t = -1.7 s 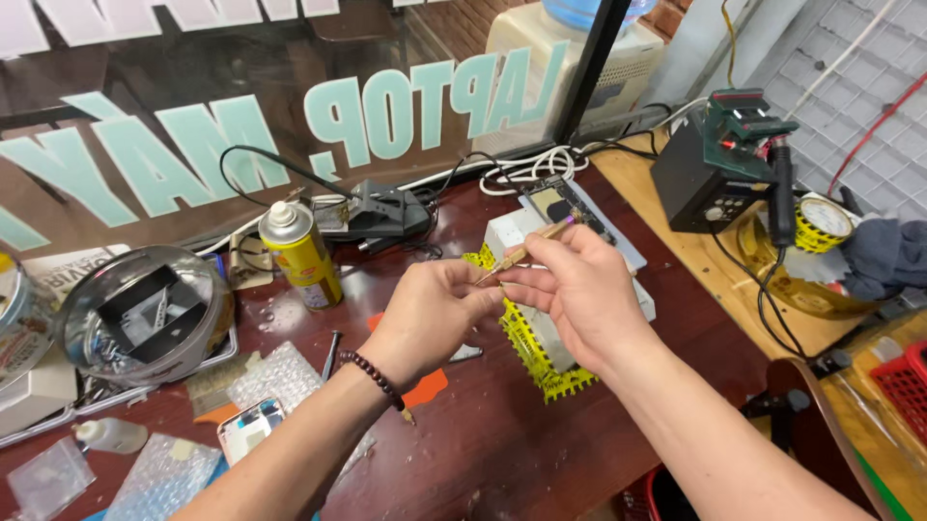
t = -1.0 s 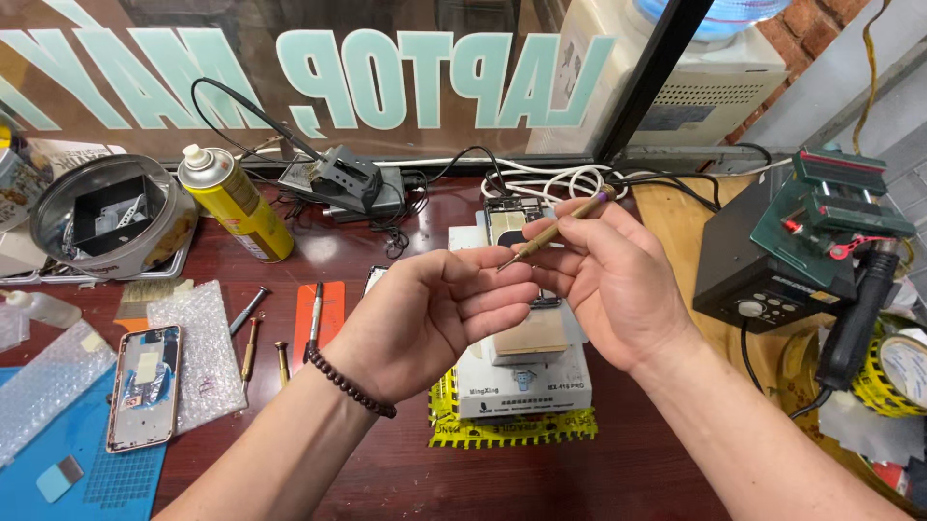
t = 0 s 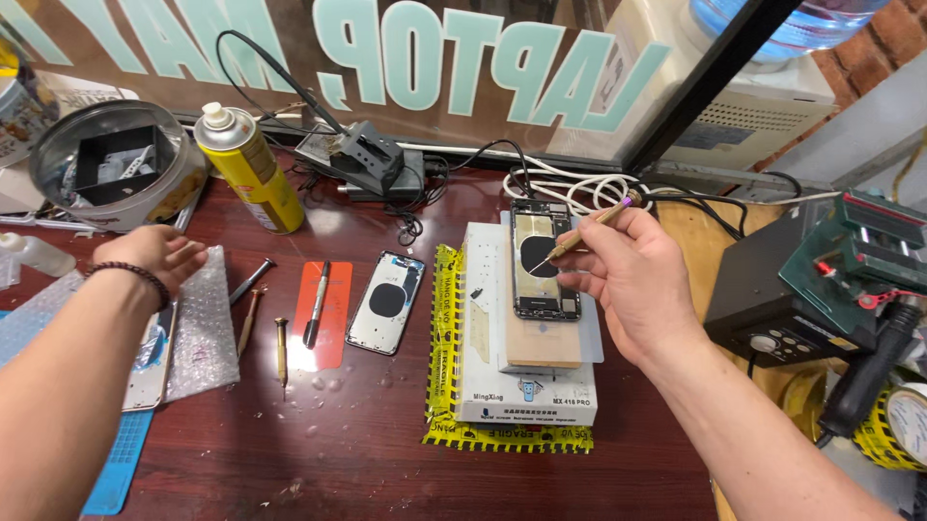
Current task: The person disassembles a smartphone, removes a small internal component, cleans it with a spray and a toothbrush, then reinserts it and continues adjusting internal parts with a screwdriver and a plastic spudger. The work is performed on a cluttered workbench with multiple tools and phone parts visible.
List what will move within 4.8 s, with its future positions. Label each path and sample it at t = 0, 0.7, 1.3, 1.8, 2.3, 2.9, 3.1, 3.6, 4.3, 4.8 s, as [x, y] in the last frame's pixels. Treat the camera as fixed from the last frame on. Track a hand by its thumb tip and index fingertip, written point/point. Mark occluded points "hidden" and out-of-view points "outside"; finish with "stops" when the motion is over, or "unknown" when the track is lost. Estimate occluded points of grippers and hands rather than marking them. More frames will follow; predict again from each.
gold screwdriver with purple cap: [582, 233] [620, 257] [623, 272] [603, 285] [599, 285] [634, 255] [622, 261] [593, 281] [593, 282] [565, 277]
left hand: [187, 231]/[182, 233] [559, 330]/[509, 242] [557, 330]/[505, 251] [557, 328]/[506, 258] [556, 327]/[505, 255] [557, 274]/[550, 282] [558, 281]/[546, 267] [534, 325]/[505, 278] [532, 324]/[506, 277] [531, 323]/[506, 271]
right hand: [590, 222]/[587, 224] [611, 251]/[636, 223] [618, 271]/[637, 243] [597, 286]/[611, 262] [593, 284]/[608, 262] [638, 249]/[645, 225] [624, 252]/[631, 240] [587, 282]/[595, 264] [588, 285]/[592, 264] [562, 281]/[561, 260]

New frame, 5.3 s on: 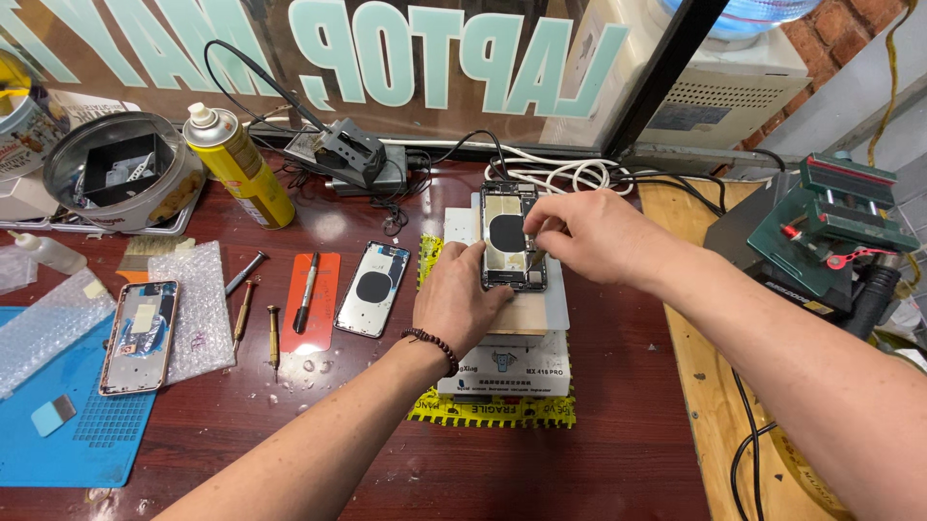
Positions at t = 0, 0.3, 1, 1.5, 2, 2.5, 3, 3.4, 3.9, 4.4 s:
gold screwdriver with purple cap: [532, 247] [532, 249] [533, 254] [551, 247] [573, 250] [557, 255] [574, 250] [574, 253] [578, 247] [624, 246]
left hand: [509, 295]/[483, 246] [510, 296]/[482, 246] [508, 297]/[480, 245] [510, 297]/[479, 245] [517, 289]/[497, 274] [502, 280]/[495, 281] [430, 221]/[425, 226] [417, 226]/[419, 233] [434, 219]/[434, 224] [462, 226]/[463, 222]
right hand: [538, 239]/[532, 228] [535, 240]/[525, 232] [541, 246]/[521, 231] [543, 238]/[542, 226] [562, 240]/[562, 228] [553, 242]/[551, 233] [580, 234]/[579, 224] [578, 236]/[577, 225] [585, 229]/[587, 218] [630, 232]/[634, 221]

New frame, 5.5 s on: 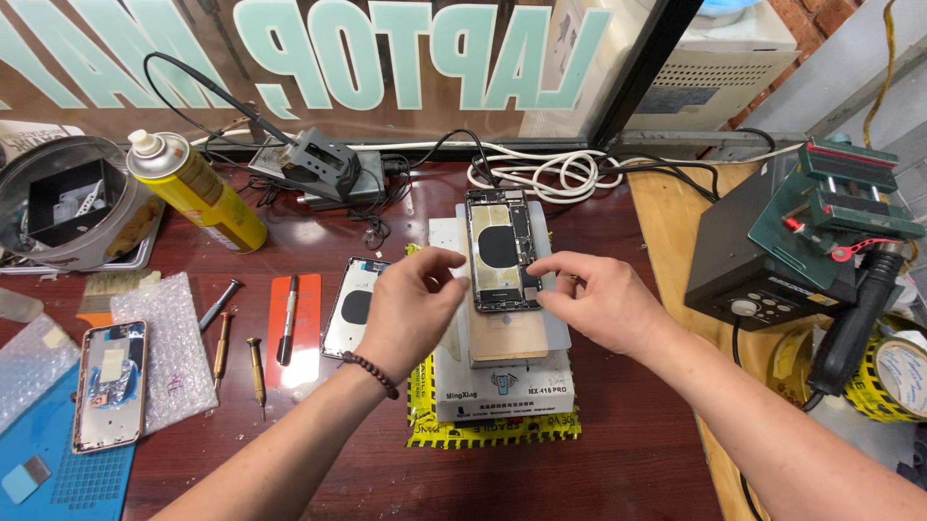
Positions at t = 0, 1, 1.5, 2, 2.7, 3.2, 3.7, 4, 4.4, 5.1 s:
gold screwdriver with purple cap: hidden hidden hidden [554, 266] [223, 333] [244, 351] [242, 351] [240, 354] [238, 354] hidden
left hand: [465, 280]/[460, 264] [497, 313]/[488, 284] [491, 307]/[487, 281] [542, 262]/[547, 275] [240, 353]/[230, 350] [248, 372]/[232, 368] [239, 374]/[234, 363] [240, 375]/[231, 365] [250, 372]/[226, 374] outside
right hand: [545, 302]/[537, 279] [552, 305]/[540, 281] [549, 289]/[540, 265] [565, 191]/[538, 191] [429, 257]/[416, 230] [447, 272]/[430, 262] [474, 290]/[455, 280] [484, 289]/[465, 279] [457, 291]/[441, 281] outside

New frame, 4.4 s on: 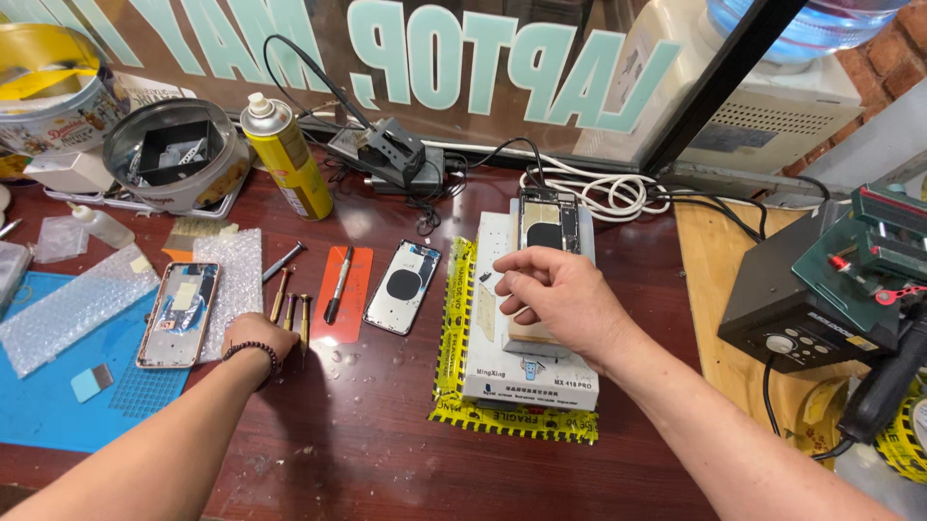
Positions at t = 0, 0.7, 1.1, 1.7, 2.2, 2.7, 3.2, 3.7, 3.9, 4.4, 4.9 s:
flat silver metal tweezers: hidden hidden hidden hidden hidden hidden hidden hidden outside [94, 255] [191, 284]
left hand: [296, 336]/[274, 335] outside outside outside outside outside outside outside outside [62, 273]/[88, 278] [177, 294]/[191, 317]
right hand: [508, 279]/[493, 270] [73, 239]/[80, 236] [68, 251]/[79, 250] [58, 246]/[72, 244] [56, 244]/[72, 243] [48, 241]/[62, 241] [50, 242]/[67, 241] outside/[2, 214] outside/[7, 162] [109, 209]/[122, 216] [178, 264]/[189, 286]

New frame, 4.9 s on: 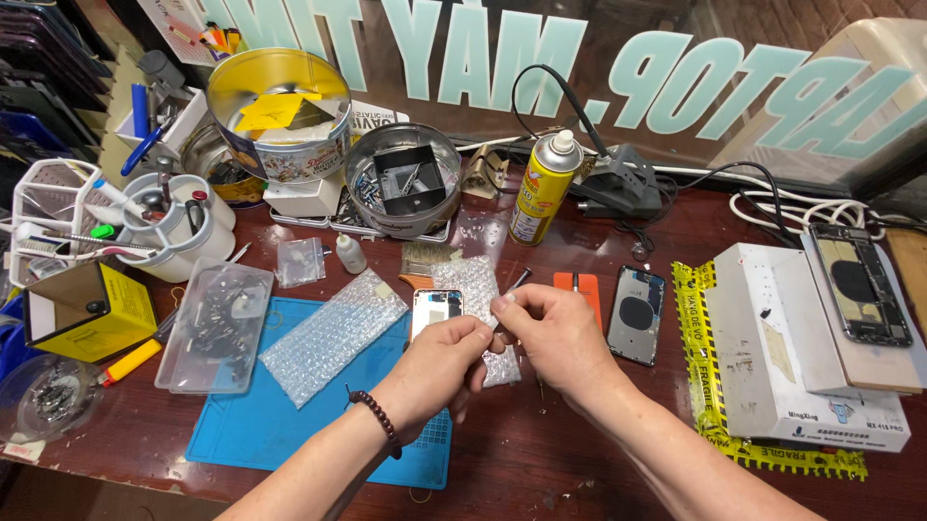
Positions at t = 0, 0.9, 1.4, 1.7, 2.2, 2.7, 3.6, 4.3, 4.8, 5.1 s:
flat silver metal tweezers: [500, 321] [446, 268] [294, 278] [335, 279] [406, 279] [328, 270] [133, 249] [63, 213] [107, 216] [120, 227]
left hand: [485, 331]/[496, 354] [420, 292]/[438, 312] [269, 255]/[270, 284] [322, 280]/[324, 296] [357, 311]/[367, 317] [284, 298]/[295, 298] [96, 279]/[108, 285] [19, 252]/[43, 254] [71, 246]/[95, 254] [85, 261]/[106, 260]
right hand: [496, 303]/[493, 322] [454, 242]/[444, 251] [314, 294]/[320, 293] [323, 318]/[330, 304] [386, 281]/[377, 287] [315, 266]/[311, 286] [119, 247]/[110, 258] [74, 194]/[61, 234] [107, 195]/[95, 230] [105, 224]/[99, 247]

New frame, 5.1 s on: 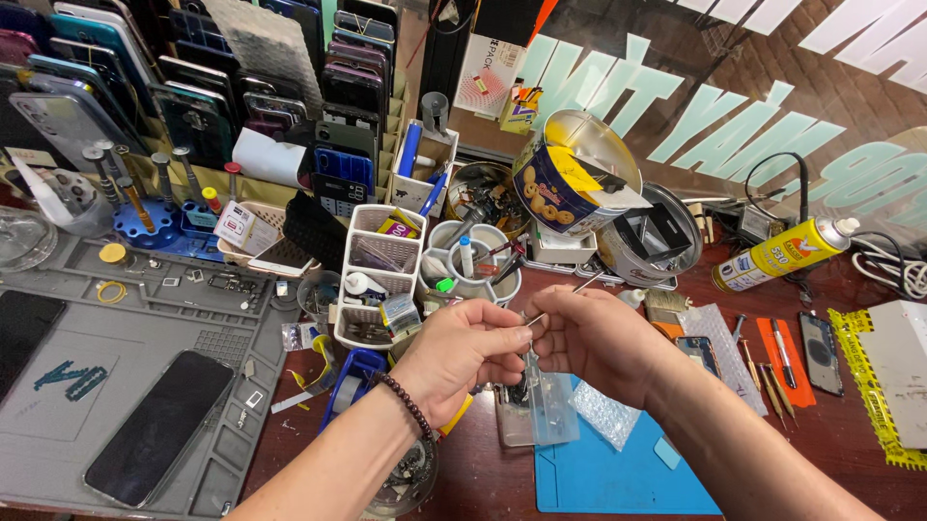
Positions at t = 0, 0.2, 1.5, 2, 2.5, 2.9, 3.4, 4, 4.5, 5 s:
flat silver metal tweezers: [562, 298] [554, 298] [646, 390] [787, 419] [878, 441] [919, 435] outside outside outside outside
left hand: [522, 330]/[516, 325] [521, 336]/[514, 331] [606, 409]/[600, 413] [760, 441]/[748, 442] [824, 456]/[820, 451] [862, 446]/[864, 443] outside outside outside outside
right hand: [541, 294]/[530, 315] [535, 292]/[523, 317] [628, 388]/[617, 397] [779, 420]/[750, 421] [863, 442]/[841, 447] [903, 433]/[878, 433] outside outside outside outside

